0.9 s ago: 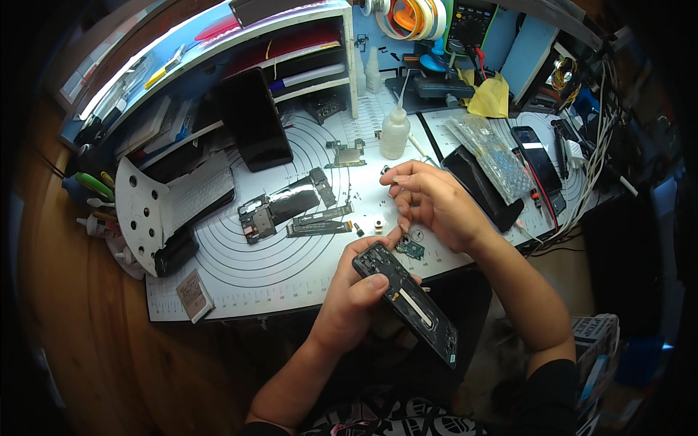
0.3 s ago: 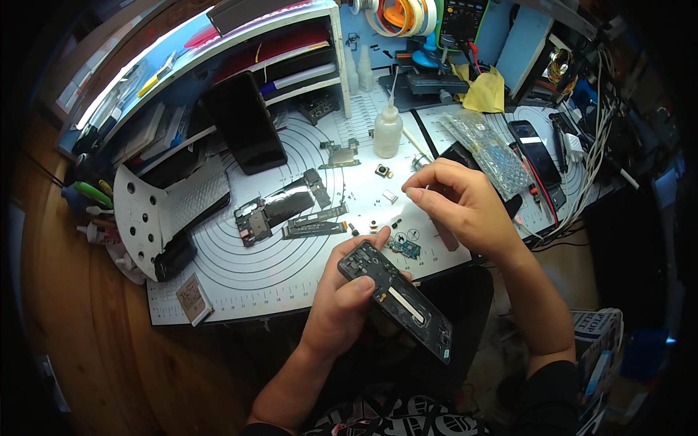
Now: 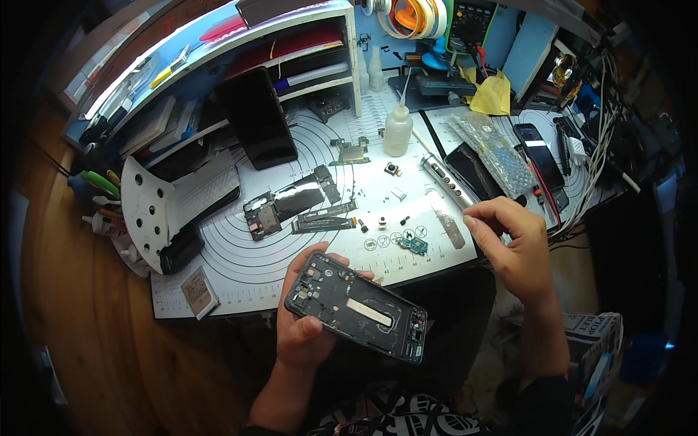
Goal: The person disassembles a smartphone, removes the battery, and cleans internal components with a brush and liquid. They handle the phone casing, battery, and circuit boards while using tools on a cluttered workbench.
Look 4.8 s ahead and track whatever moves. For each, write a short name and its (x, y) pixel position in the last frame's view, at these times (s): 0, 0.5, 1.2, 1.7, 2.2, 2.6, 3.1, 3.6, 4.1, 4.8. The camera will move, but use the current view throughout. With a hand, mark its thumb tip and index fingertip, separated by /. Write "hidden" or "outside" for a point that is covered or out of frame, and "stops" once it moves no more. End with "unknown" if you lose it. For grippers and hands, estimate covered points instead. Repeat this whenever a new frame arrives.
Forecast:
black open smartphone chassis: (356, 308) (328, 313) (333, 313) (329, 307) (325, 300) (328, 302) (328, 302) (341, 318) (366, 323) (360, 322)
clear bubble wrap pouch: (492, 153) (492, 153) (492, 153) (492, 153) (485, 141) (543, 134) (546, 134) (552, 146) stops
left hand: (315, 321)/(321, 244) (294, 349)/(284, 261) (285, 347)/(275, 266) (280, 339)/(269, 264) (277, 333)/(268, 259) (282, 336)/(271, 261) (283, 335)/(271, 262) (267, 324)/(299, 246) (295, 328)/(324, 243) (288, 304)/(335, 237)
right hand: (470, 225)/(468, 216) (415, 282)/(412, 267) (558, 225)/(561, 229) (555, 216)/(557, 213) (476, 171)/(497, 137) (538, 163)/(554, 142) (536, 160)/(545, 152) (511, 224)/(515, 215) (512, 223)/(515, 214) (533, 224)/(536, 218)

